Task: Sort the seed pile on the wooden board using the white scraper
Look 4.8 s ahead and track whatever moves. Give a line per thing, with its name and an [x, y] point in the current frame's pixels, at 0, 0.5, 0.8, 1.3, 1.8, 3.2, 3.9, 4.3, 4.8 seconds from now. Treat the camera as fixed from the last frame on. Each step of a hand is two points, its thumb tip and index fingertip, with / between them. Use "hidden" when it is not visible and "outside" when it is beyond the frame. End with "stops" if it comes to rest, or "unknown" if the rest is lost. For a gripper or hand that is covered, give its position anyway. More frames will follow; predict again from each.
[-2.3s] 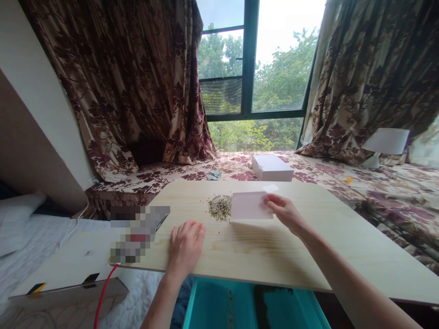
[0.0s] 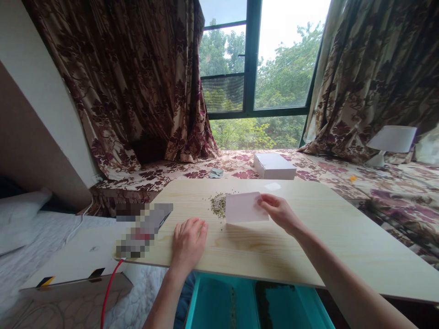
white plastic scraper: [246, 207] [243, 209] [228, 204] [217, 206] [218, 213] [260, 201] [261, 205] stops
left hand: [204, 225]/[207, 223] [204, 225]/[207, 224] [203, 223]/[207, 222] [188, 217]/[195, 218] [188, 217]/[195, 218] [204, 226]/[206, 223] stops
right hand: [258, 200]/[252, 200] [256, 201]/[251, 202] [241, 197]/[238, 198] [230, 200]/[226, 200] [230, 205]/[228, 205] [274, 195]/[271, 195] [274, 198]/[270, 198] stops

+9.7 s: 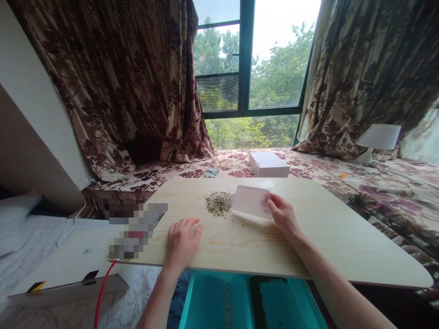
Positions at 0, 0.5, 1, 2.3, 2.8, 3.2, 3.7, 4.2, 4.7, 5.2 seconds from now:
white plastic scraper: [252, 202] [251, 202] [250, 204] [246, 206] [240, 203] [236, 203] [240, 204] [234, 208] [246, 216] [241, 204]
right hand: [264, 197]/[262, 195] [263, 197]/[261, 195] [263, 198]/[260, 196] [259, 200]/[256, 198] [253, 199]/[251, 197] [250, 199]/[246, 197] [255, 198]/[251, 197] [249, 199]/[245, 198] [260, 206]/[258, 206] [258, 199]/[252, 197]

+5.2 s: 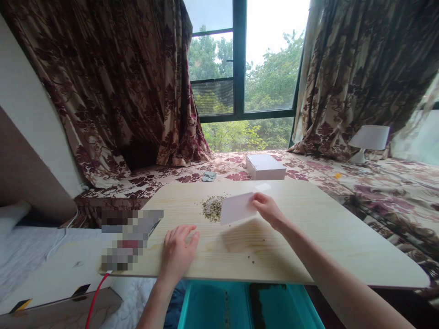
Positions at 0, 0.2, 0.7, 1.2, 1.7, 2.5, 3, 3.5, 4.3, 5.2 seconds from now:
white plastic scraper: [238, 208] [237, 209] [243, 222] [255, 244] [278, 222] [260, 209] [255, 207] [254, 209] [253, 210] [247, 208]
right hand: [254, 203]/[249, 201] [252, 203]/[246, 201] [258, 210]/[254, 211] [268, 225]/[264, 226] [292, 217]/[287, 215] [273, 208]/[270, 204] [268, 206]/[264, 200] [268, 208]/[263, 202] [267, 209]/[262, 202] [260, 206]/[257, 200]

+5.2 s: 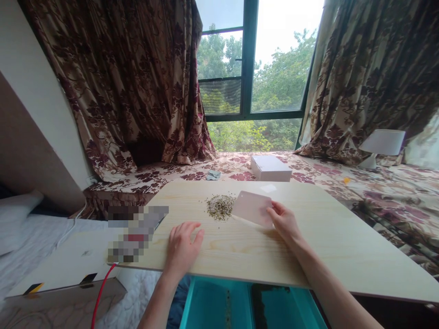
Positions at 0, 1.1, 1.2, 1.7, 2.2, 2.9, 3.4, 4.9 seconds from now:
white plastic scraper: [252, 208] [253, 211] [253, 211] [252, 211] [251, 215] [229, 212] [208, 221] [257, 206]
left hand: [200, 229]/[201, 225] [200, 229]/[201, 226] [200, 229]/[201, 226] [201, 229]/[201, 225] [201, 229]/[201, 225] [194, 224]/[199, 222] [184, 219]/[191, 220] [200, 228]/[201, 225]
right hand: [266, 208]/[262, 201] [268, 210]/[263, 203] [268, 210]/[263, 203] [267, 210]/[262, 204] [266, 211]/[261, 205] [244, 210]/[239, 206] [225, 212]/[219, 210] [271, 204]/[268, 200]

